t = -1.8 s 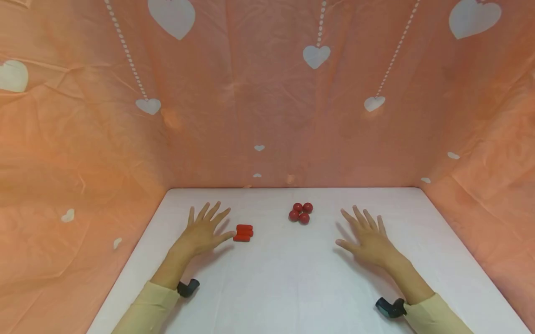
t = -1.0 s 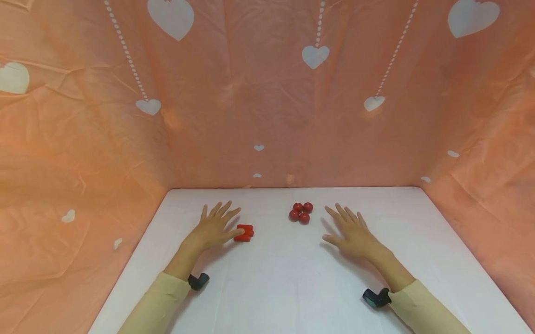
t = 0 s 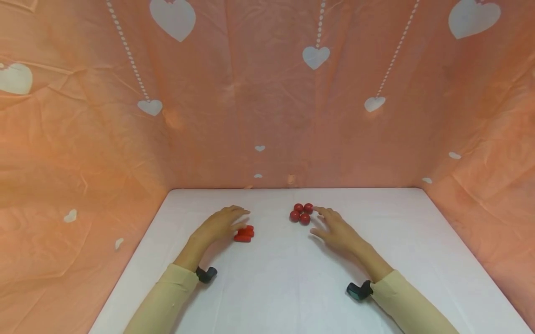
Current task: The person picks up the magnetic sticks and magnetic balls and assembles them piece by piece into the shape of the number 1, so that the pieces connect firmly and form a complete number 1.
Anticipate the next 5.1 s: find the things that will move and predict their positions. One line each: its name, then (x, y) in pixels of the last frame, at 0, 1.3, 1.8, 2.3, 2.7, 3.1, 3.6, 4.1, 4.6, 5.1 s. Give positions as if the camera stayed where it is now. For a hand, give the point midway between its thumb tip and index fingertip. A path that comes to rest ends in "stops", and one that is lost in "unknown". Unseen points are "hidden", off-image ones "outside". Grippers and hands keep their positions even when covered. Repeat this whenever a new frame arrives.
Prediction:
red magnetic stick: (248, 228) (248, 228) (247, 226) (250, 220) (255, 219) (262, 220) (269, 225) (278, 231) (281, 234) (283, 235)
red magnetic ball: (304, 219) (304, 219) (307, 220) (311, 218) (311, 215) (307, 214) (301, 218) (297, 220) (294, 224) (292, 226)
left hand: (244, 220) (242, 228) (242, 228) (247, 223) (252, 223) (260, 222) (267, 229) (275, 235) (279, 238) (280, 238)
right hand: (309, 220) (303, 221) (303, 221) (308, 219) (309, 214) (304, 216) (298, 220) (294, 223) (292, 226) (289, 228)

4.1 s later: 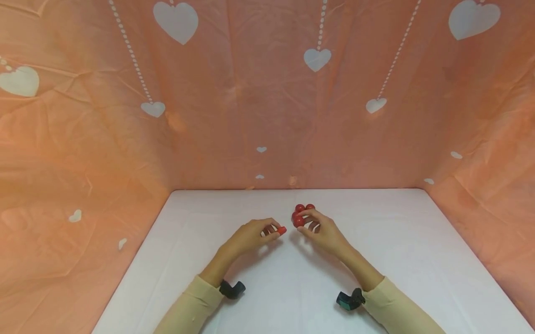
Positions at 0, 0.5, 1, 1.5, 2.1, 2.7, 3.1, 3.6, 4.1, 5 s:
red magnetic stick: (279, 231) (282, 234) (284, 235) (285, 237) (289, 238) (297, 240) (301, 238) stops
red magnetic ball: (298, 221) (296, 224) (293, 227) (294, 229) (300, 228) (307, 229) stops
left hand: (277, 235) (280, 238) (282, 238) (282, 240) (280, 237) (281, 223) (288, 219) (292, 217) stops
right hand: (295, 224) (293, 226) (290, 229) (291, 230) (295, 230) (302, 232) stops

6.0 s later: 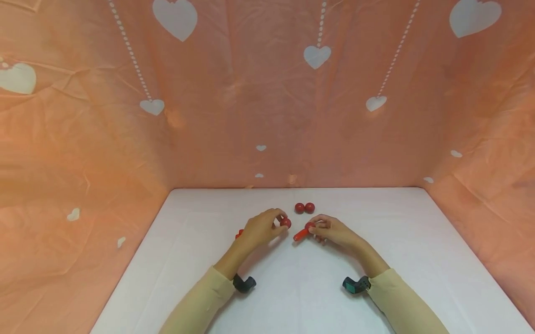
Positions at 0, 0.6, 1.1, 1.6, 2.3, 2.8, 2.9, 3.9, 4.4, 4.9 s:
red magnetic ball: (286, 224) (285, 232) (286, 236) stops
left hand: (284, 225) (282, 235) (283, 238) stops
right hand: (305, 230) (307, 227) (307, 226) (306, 227) (305, 226) (303, 226) (303, 226) (293, 233) (287, 238) (286, 240)

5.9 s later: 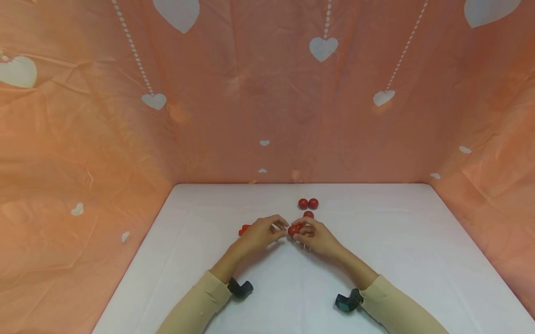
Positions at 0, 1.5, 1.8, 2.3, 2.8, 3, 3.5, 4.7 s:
red magnetic stick: (299, 226) (308, 220) (310, 222) stops
red magnetic stick: (246, 227) (246, 227) (246, 227) (251, 228) (251, 221) (254, 222) (264, 225) (283, 234)
red magnetic ball: (308, 216) (319, 213) (320, 214) stops
red magnetic ball: (293, 231) (299, 224) (301, 225) stops
left hand: (284, 232) (253, 225) (250, 228) (250, 228) (252, 223) (254, 224) (262, 226) (281, 237)
right hand: (291, 233) (297, 225) (299, 226) stops

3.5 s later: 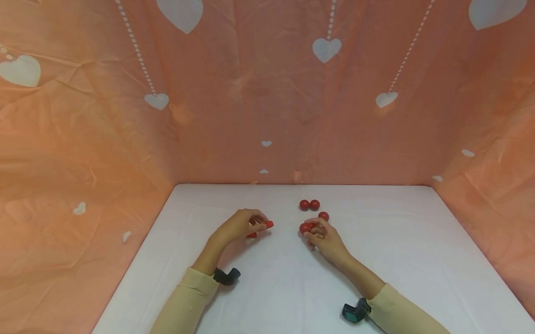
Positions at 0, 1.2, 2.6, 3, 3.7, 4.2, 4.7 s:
red magnetic stick: (266, 225) (285, 235) (294, 237) stops
left hand: (264, 227) (282, 238) (293, 238) (292, 237) (291, 215) (295, 208) (298, 207)

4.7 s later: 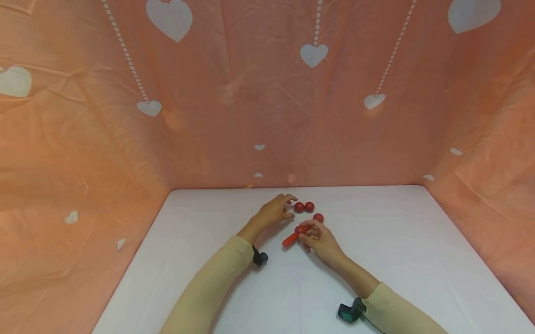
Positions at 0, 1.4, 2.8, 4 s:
red magnetic ball: (299, 207) (294, 206) (278, 215) (272, 239)
left hand: (293, 209) (292, 206) (275, 217) (268, 242)

